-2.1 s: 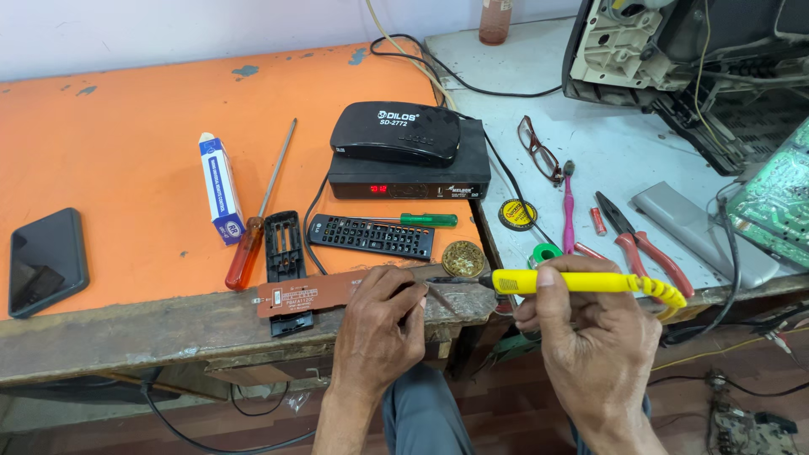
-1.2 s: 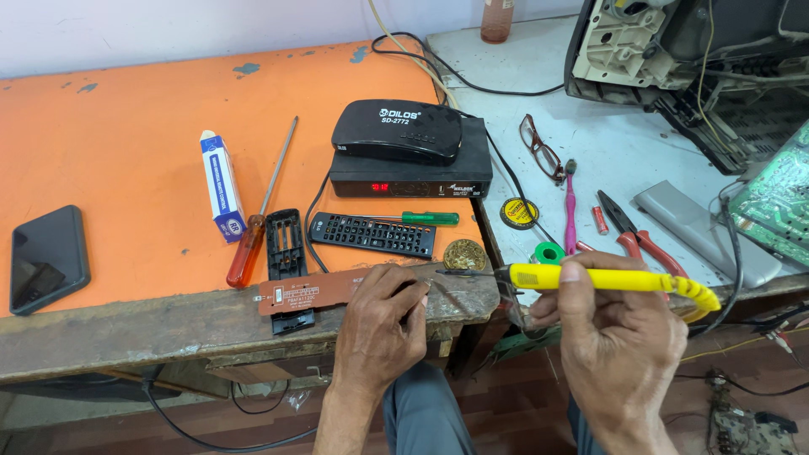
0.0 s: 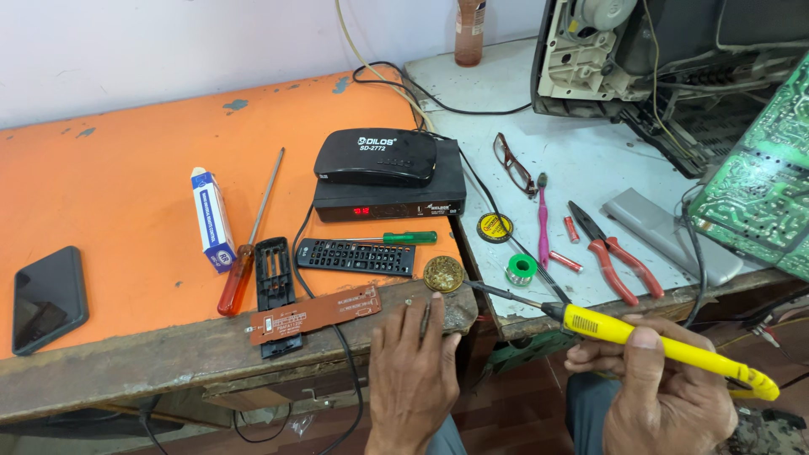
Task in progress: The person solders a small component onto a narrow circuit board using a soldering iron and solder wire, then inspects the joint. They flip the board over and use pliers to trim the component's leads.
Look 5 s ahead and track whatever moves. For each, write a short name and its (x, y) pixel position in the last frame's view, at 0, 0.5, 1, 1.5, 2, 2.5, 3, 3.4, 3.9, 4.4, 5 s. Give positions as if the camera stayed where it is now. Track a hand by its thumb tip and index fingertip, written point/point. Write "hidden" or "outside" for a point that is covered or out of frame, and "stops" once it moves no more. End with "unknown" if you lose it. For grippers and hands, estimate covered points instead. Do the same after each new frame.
yellow soldering iron: (626, 334) (630, 340) (632, 340) (638, 339) (631, 338) (625, 342) (603, 344) (606, 341) (595, 352) (515, 275) (498, 266)
left hand: (454, 338)/(433, 302) (439, 352)/(445, 325) (431, 332)/(439, 315) (424, 254)/(422, 252) (423, 259)/(420, 257) (420, 259)/(416, 255) (403, 314)/(393, 313) (400, 313)/(396, 310) (387, 315)/(380, 313) (387, 308)/(378, 308) (387, 307)/(378, 307)
right hand: (652, 326)/(638, 321) (659, 333)/(648, 328) (661, 335)/(647, 330) (665, 337)/(653, 329) (660, 334)/(647, 329) (651, 337)/(638, 332) (629, 338)/(615, 332) (635, 337)/(622, 330) (621, 345)/(608, 337) (512, 269)/(509, 268) (491, 259)/(488, 258)

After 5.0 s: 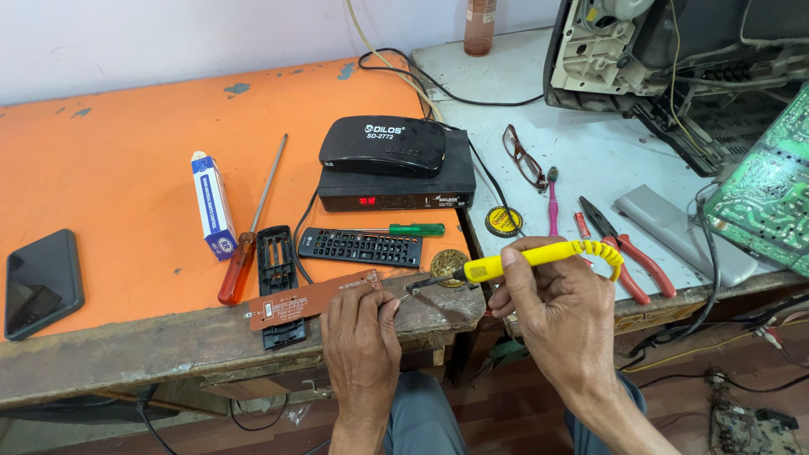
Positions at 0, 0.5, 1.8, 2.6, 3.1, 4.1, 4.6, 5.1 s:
yellow soldering iron: (516, 262) (575, 281) (570, 314) (578, 310) (580, 311) (561, 303) (558, 301) (555, 301)
left hand: (395, 300)/(386, 301) (406, 315)/(394, 303) (412, 312)/(401, 309) (431, 314)/(420, 311) (422, 307)/(410, 308) (427, 305)/(416, 306) stops
right hand: (508, 255)/(504, 253) (587, 271)/(578, 262) (585, 305)/(576, 299) (597, 303)/(585, 298) (599, 302)/(588, 300) (576, 294)/(568, 289) stops

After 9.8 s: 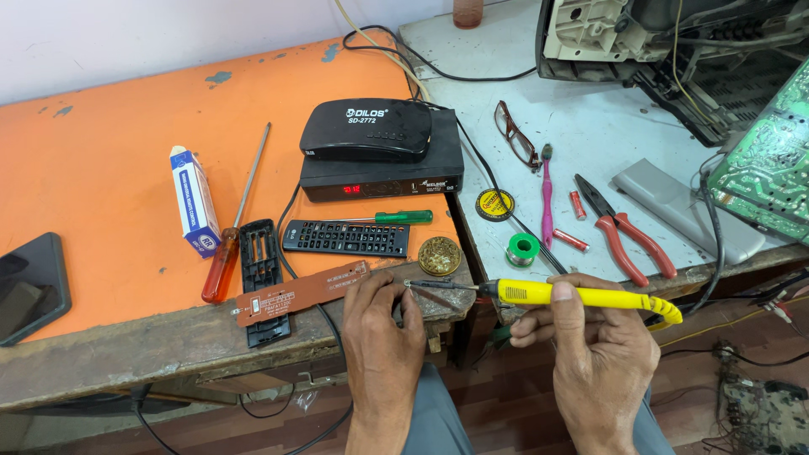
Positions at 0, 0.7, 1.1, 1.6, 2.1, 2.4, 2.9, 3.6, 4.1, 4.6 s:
yellow soldering iron: (546, 293) (547, 294) (544, 297) (552, 293) (555, 296) (557, 297) (572, 302) (571, 313) (571, 316) (570, 320)
left hand: (405, 296)/(399, 290) (407, 298)/(397, 287) (406, 295)/(399, 288) (405, 297)/(396, 288) (405, 297)/(399, 289) (406, 297)/(400, 288) (379, 294)/(396, 262) (405, 286)/(412, 274) (399, 286)/(397, 272) (400, 287)/(402, 273)
right hand: (564, 284)/(553, 278) (566, 284)/(556, 277) (559, 290)/(553, 282) (571, 283)/(562, 278) (573, 287)/(565, 281) (574, 288)/(567, 282) (591, 293)/(577, 290) (592, 304)/(579, 299) (593, 305)/(578, 303) (587, 310)/(578, 305)

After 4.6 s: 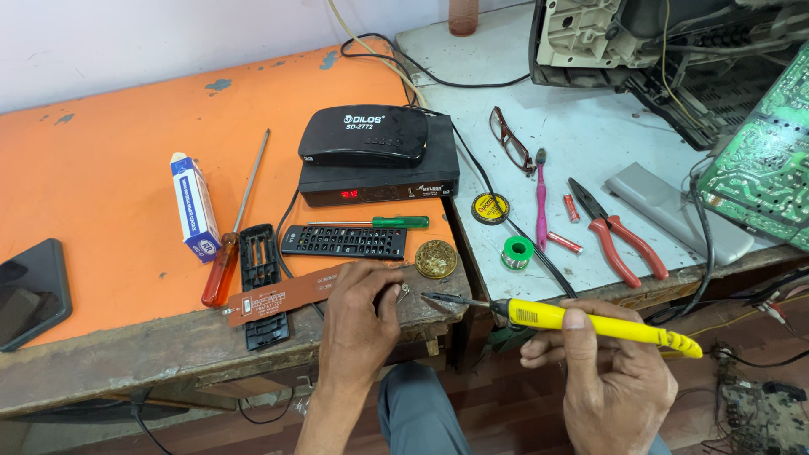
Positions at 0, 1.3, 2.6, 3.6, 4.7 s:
yellow soldering iron: (561, 318) (566, 323) (542, 327) stops
left hand: (396, 288)/(398, 274) (398, 300)/(398, 285) (400, 300)/(408, 282) stops
right hand: (578, 309)/(569, 305) (574, 312)/(568, 307) (542, 317)/(539, 311) stops

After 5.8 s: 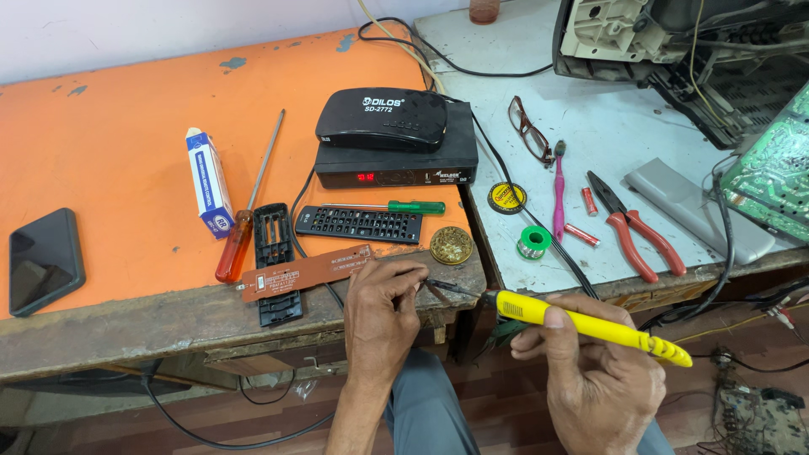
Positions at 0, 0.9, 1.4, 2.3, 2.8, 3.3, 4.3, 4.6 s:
yellow soldering iron: (556, 316) (565, 317) (562, 319) (567, 321) (560, 320) (569, 324) (575, 332) (578, 330)
left hand: (412, 283)/(424, 273) (413, 285)/(424, 270) (414, 284)/(426, 268) (412, 283)/(425, 267) (413, 282)/(426, 268) (410, 284)/(422, 268) (413, 285)/(425, 270) (410, 284)/(409, 236)
right hand: (556, 307)/(555, 301) (564, 309)/(564, 300) (562, 311)/(563, 303) (570, 311)/(568, 301) (559, 312)/(560, 303) (575, 315)/(574, 306) (580, 325)/(577, 313) (581, 323)/(581, 313)

